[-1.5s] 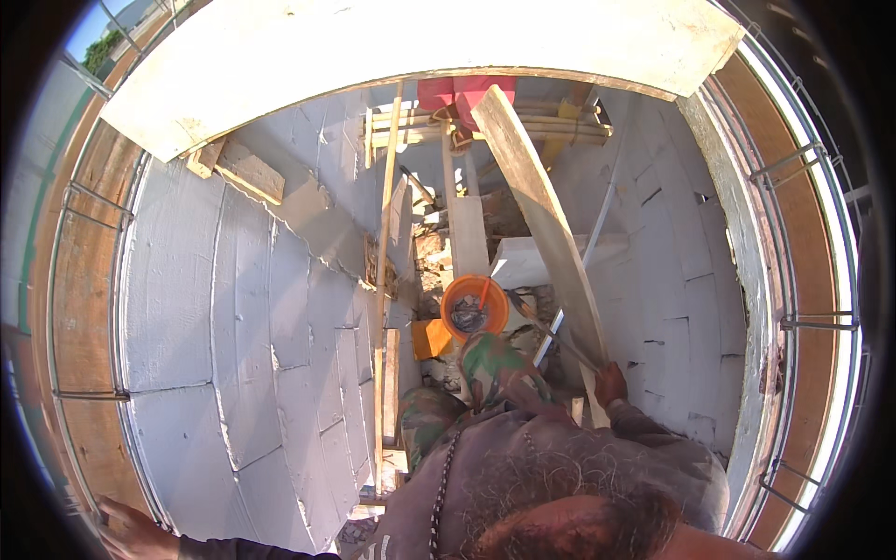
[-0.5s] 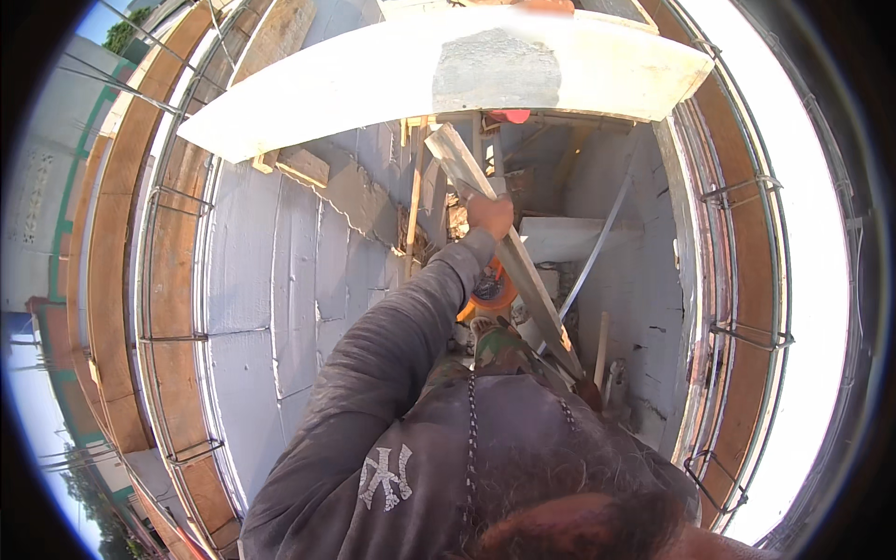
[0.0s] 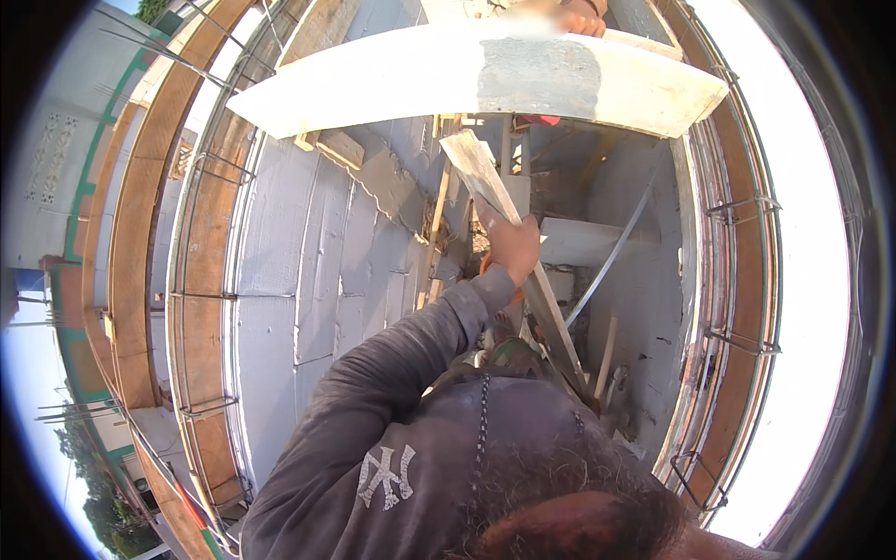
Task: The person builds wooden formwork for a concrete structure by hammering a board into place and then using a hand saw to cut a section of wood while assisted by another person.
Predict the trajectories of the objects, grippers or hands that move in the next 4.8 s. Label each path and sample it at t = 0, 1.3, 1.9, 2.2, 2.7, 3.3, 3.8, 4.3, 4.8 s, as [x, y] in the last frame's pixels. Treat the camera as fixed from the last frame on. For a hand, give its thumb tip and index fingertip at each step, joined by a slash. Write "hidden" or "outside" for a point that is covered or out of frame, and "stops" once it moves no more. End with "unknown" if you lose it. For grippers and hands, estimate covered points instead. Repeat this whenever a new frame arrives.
long weathered wooden plank: [529, 273] [622, 134] [608, 141] [529, 164] [180, 250] [146, 296] [80, 274] [26, 249] [71, 333]
hand saw with orange and black handle: [557, 375] [528, 313] [396, 201] [234, 104] hidden outside outside outside [613, 23]
left hand: [526, 215]/[475, 195] [344, 209]/[349, 201] [503, 281]/[481, 241] [469, 273]/[480, 242] [152, 267]/[193, 233] unknown
right hand: [575, 403]/[578, 404] [603, 366]/[607, 357] [656, 319]/[659, 293] [806, 166]/[758, 105] unknown

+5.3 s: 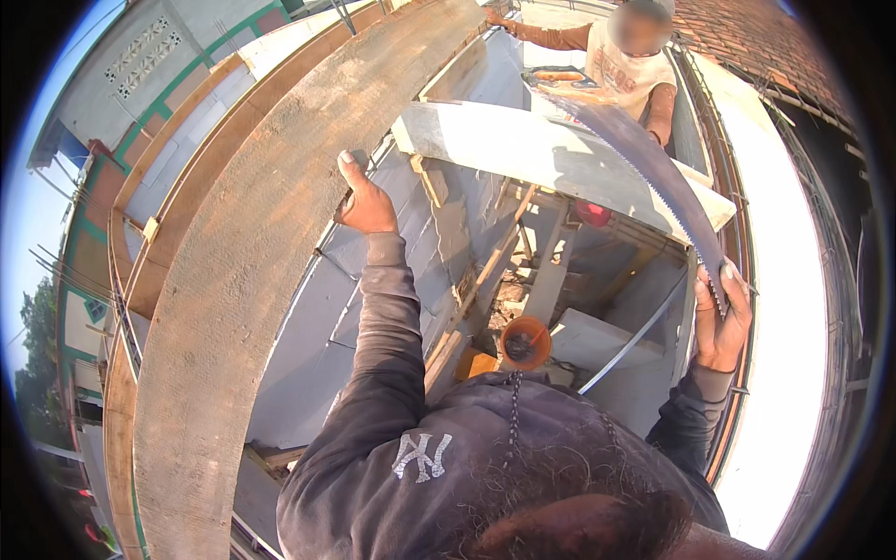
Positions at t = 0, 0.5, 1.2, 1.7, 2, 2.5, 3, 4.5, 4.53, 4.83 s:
long weathered wooden plank: [266, 217] [299, 214] [223, 359] stops
hand saw with orange and black handle: [641, 154] [601, 184] [541, 285] [471, 236] [343, 186] [276, 237] [368, 198] [423, 164] [423, 165] [449, 162]
claw hammer with wooden handle: [182, 421] [182, 421] [182, 421] [182, 421] [182, 421] [182, 421] [181, 387] [136, 392] [136, 394] [160, 416]
orange-handled pincers: [153, 411] [153, 411] [153, 411] [153, 411] [153, 411] [153, 411] [153, 411] [147, 388] stops
left hand: [348, 158]/[341, 155] [374, 154]/[377, 155] [494, 289]/[478, 244] [455, 310]/[451, 296] [345, 263]/[360, 256] [249, 269]/[283, 266] [189, 400]/[178, 399] [141, 393]/[133, 383] [142, 395]/[134, 385] [159, 416]/[154, 407]
right hand: [727, 274]/[719, 256] [722, 277]/[707, 259] [637, 294]/[608, 292] [578, 260]/[535, 253] [492, 338]/[481, 327] [474, 288]/[453, 286] [460, 281]/[450, 276] [497, 261]/[487, 259] [497, 263]/[489, 261] [513, 267]/[505, 266]

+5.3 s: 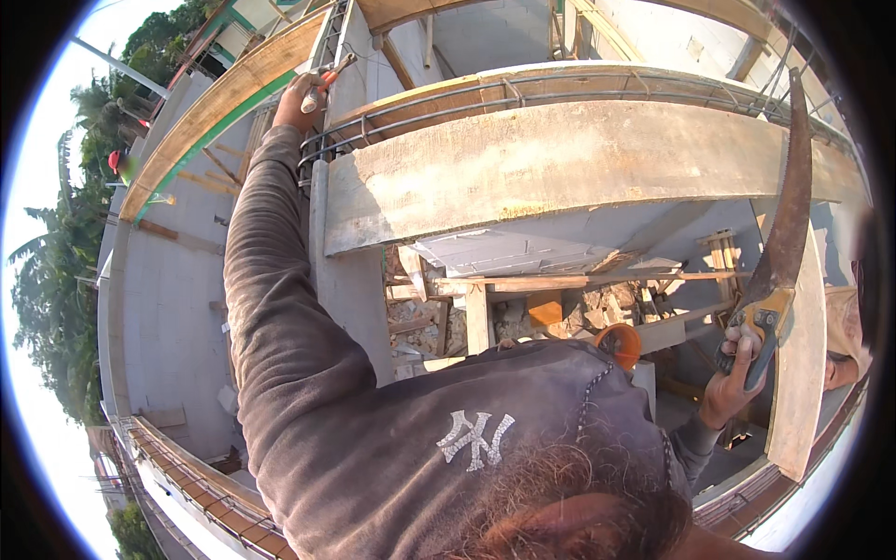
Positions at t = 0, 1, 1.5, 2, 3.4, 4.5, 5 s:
hand saw with orange and black handle: [787, 231] [810, 278] [833, 296] [791, 230] [655, 63] [645, 61] [648, 72]
orange-handled pincers: [329, 78] [318, 94] stops
left hand: [322, 93]/[322, 80] [517, 236]/[521, 144] [493, 202]/[531, 150] [481, 202]/[524, 151] [447, 166]/[439, 140] [337, 192]/[344, 189] [354, 202]/[342, 199]
right hand: [749, 340]/[742, 329] [781, 381]/[770, 374] [796, 380]/[804, 379] [790, 328]/[780, 331] [670, 184]/[678, 153] [676, 181]/[679, 149] [664, 189]/[672, 159]

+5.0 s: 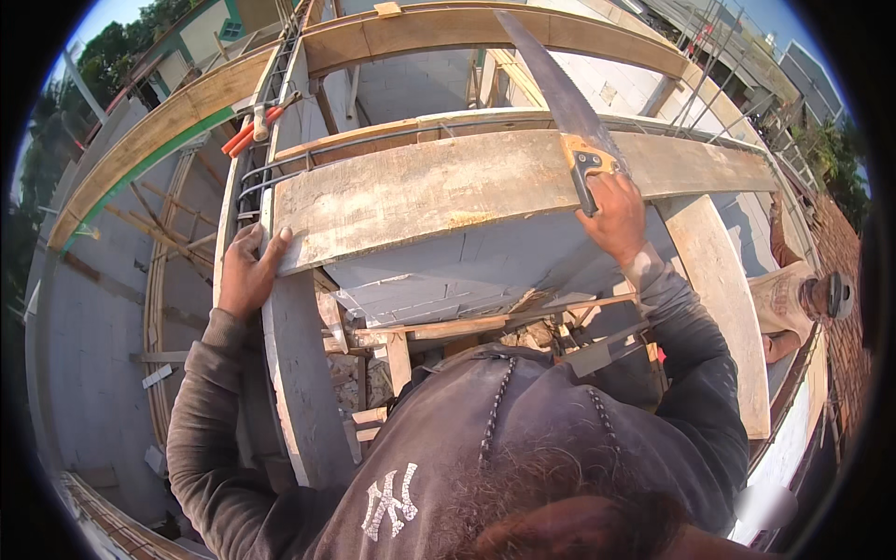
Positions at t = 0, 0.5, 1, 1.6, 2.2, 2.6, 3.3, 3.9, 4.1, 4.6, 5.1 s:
long weathered wooden plank: [497, 179] [497, 179] [497, 179] [497, 179] [497, 179] [497, 179] [497, 179] [497, 179] [570, 157] [538, 129] [524, 137]
hand saw with orange and black handle: [567, 109] [562, 107] [685, 138] [713, 197] [712, 188] [709, 188] [684, 207] [713, 257] [760, 255] [751, 237] [723, 257]
left hand: [288, 234]/[273, 234] [285, 263]/[241, 216] [259, 256]/[228, 214] [237, 267]/[216, 221] [228, 264]/[205, 222] [228, 267]/[207, 223] [240, 261]/[216, 217] [250, 260]/[223, 218] [252, 257]/[228, 216] [238, 175]/[224, 128] [183, 198]/[181, 168]
right hand: [582, 211]/[588, 183] [566, 202]/[570, 185] [680, 231]/[692, 219] [711, 258]/[708, 255] [706, 253]/[706, 253] [703, 255]/[703, 255] [673, 275]/[669, 273] [710, 342]/[702, 343] [747, 323]/[736, 321] [743, 307]/[730, 309] [715, 336]/[707, 331]

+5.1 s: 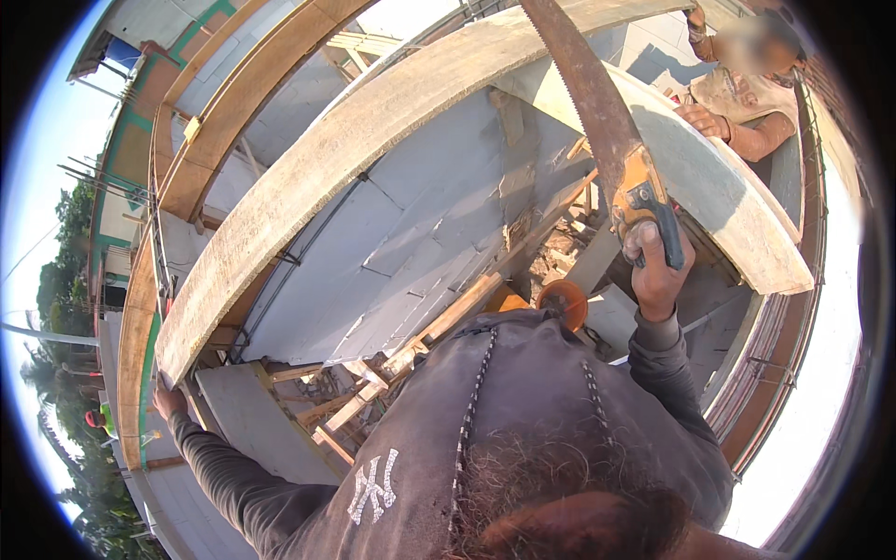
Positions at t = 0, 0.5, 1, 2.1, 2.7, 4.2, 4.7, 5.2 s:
long weathered wooden plank: [357, 133] [357, 149] [379, 137] [325, 180] stops
hand saw with orange and black handle: [599, 109] [517, 162] [522, 188] [546, 169] [542, 162] [564, 205] [563, 203] [536, 176]
claw hammer with wooden handle: hidden hidden hidden hidden hidden [176, 235] [646, 281] [778, 467]
left hand: [172, 389]/[157, 371] [266, 173]/[247, 153] [409, 87]/[372, 87] [387, 78]/[360, 84] [203, 270]/[200, 271] [97, 351]/[101, 298] [556, 222]/[528, 227] [782, 484]/[783, 481]
right hand: [651, 226]/[640, 221] [580, 277]/[577, 279] [580, 301]/[582, 302] [632, 280]/[628, 295] [636, 279]/[634, 300] [624, 282]/[621, 295] [596, 273]/[593, 278] [590, 288]/[589, 287]

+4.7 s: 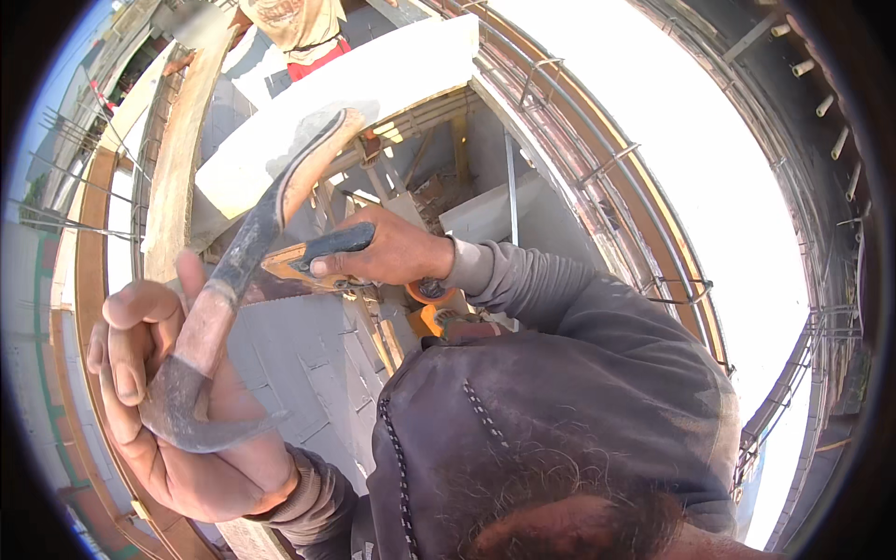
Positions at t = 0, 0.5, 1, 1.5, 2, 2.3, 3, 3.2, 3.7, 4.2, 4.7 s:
long weathered wooden plank: [171, 196] [171, 196] [171, 196] [192, 370] [187, 365] [162, 365] [173, 355] stops
hand saw with orange and black handle: [252, 280] [230, 292] [180, 308] [239, 310] [208, 308] [185, 314] [191, 333] [198, 332] [179, 338] [168, 341] [170, 340]
claw hammer with wooden handle: [231, 280] [645, 91] [692, 170] stops
left hand: [118, 378]/[120, 393] [665, 89]/[664, 87] [670, 115]/[673, 120] [155, 360]/[158, 377] [150, 351]/[164, 391] [124, 349]/[131, 386] [136, 349]/[145, 384] [138, 346]/[143, 385] stops
right hand: [319, 272]/[337, 270] [347, 275]/[356, 272] [354, 286]/[356, 278] [342, 291]/[344, 288] [302, 292]/[312, 287] [270, 301]/[278, 296] [274, 335]/[282, 329] [285, 338]/[296, 330] [258, 343]/[275, 336] [243, 350]/[259, 342] [244, 341]/[263, 336]

